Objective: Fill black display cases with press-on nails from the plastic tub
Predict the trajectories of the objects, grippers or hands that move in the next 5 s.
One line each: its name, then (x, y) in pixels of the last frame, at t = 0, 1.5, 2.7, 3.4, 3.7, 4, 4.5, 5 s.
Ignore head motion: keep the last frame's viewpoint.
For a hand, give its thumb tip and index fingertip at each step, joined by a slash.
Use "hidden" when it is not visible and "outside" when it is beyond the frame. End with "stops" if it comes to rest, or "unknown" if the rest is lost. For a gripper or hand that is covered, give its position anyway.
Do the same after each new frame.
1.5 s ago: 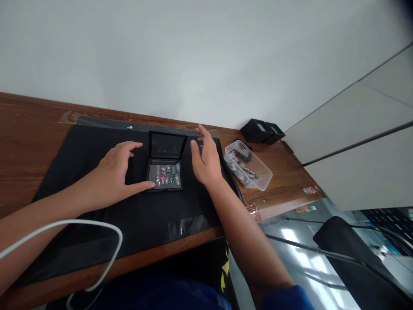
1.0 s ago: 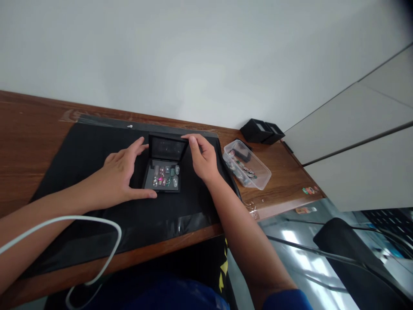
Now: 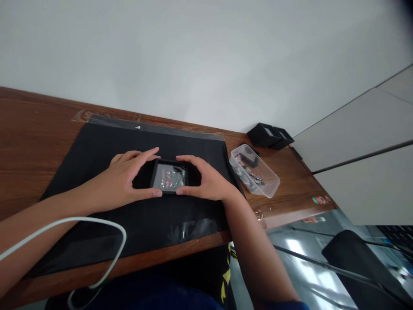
black display case with decorated nails: (170, 177) (171, 176) (159, 167) (250, 138) (330, 170) (306, 176) (276, 161) (279, 160)
left hand: (159, 189)/(159, 148) (161, 188)/(157, 155) (164, 177)/(162, 166) (140, 144)/(150, 145) (147, 149)/(142, 137) (148, 149)/(140, 137) (150, 154)/(149, 150) (155, 158)/(153, 155)
right hand: (174, 194)/(173, 160) (179, 199)/(172, 158) (166, 192)/(174, 142) (240, 167)/(284, 127) (311, 172)/(340, 176) (291, 178)/(313, 184) (271, 165)/(285, 160) (242, 164)/(247, 152)

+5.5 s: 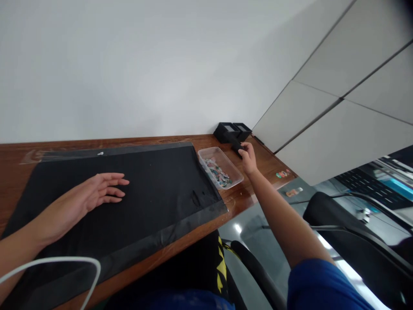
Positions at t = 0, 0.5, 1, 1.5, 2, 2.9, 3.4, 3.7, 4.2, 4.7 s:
empty black display case: (235, 143) (103, 166) (70, 166) (79, 178) (95, 174) (99, 172) (105, 181) (113, 187) (112, 185) (109, 175)
left hand: (112, 176)/(123, 178) (100, 182)/(130, 174) (73, 190)/(105, 153) (57, 201)/(93, 175) (70, 187)/(93, 172) (103, 186)/(112, 168) unknown
right hand: (238, 148)/(240, 145) (142, 180)/(149, 161) (115, 191)/(116, 156) (133, 178)/(104, 154) (115, 197)/(128, 143) (99, 194)/(120, 173) (107, 182)/(120, 170) (102, 203)/(124, 175) (101, 206)/(130, 174) (114, 204)/(133, 173)

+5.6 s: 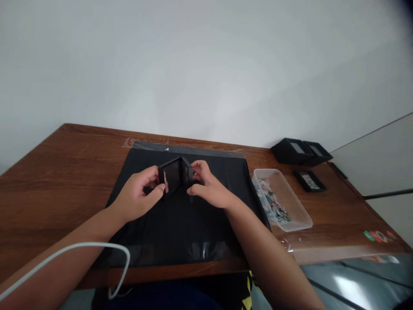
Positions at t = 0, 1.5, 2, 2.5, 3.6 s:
empty black display case: (176, 175) hidden hidden (155, 177) (166, 184)
right hand: (185, 191)/(192, 169) (178, 257)/(204, 249) (263, 203)/(259, 190) (268, 192)/(267, 191) (225, 205)/(227, 194)

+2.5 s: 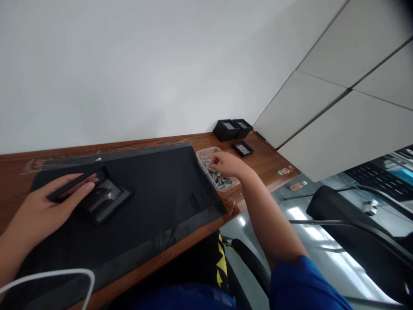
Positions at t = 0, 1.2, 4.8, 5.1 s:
dark green press-on nail: hidden (158, 179) (145, 198) (145, 198)
left hand: (91, 182)/(88, 177) (84, 206)/(82, 192) unknown
right hand: (213, 166)/(212, 166) (146, 188)/(160, 179) (222, 173)/(224, 174) (222, 172)/(225, 173)

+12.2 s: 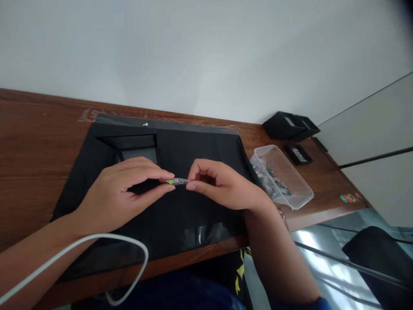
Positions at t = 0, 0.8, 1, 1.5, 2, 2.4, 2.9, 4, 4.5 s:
press-on nail with neon green flower: (172, 182) (168, 175) (158, 165) (152, 157) (153, 157) (151, 157) (154, 162) stops
pale lilac press-on nail: (183, 182) (185, 178) (215, 168) (270, 175) hidden hidden hidden hidden hidden
dark gray-green press-on nail: hidden hidden hidden hidden (160, 159) (157, 158) (160, 163) (173, 154) (175, 153)
left hand: (169, 183)/(174, 180) (164, 178)/(168, 173) (158, 167)/(159, 160) (157, 164)/(154, 156) (159, 165)/(154, 157) (159, 165)/(151, 159) (162, 168)/(152, 157) (164, 170)/(158, 161) (158, 169)/(158, 158)
right hand: (179, 194)/(194, 189) (181, 192)/(197, 186) (211, 180)/(226, 181) (272, 176)/(278, 183) (188, 171)/(191, 163) (146, 176)/(159, 163) (147, 176)/(165, 168) (163, 160)/(180, 158) (165, 157)/(180, 157)

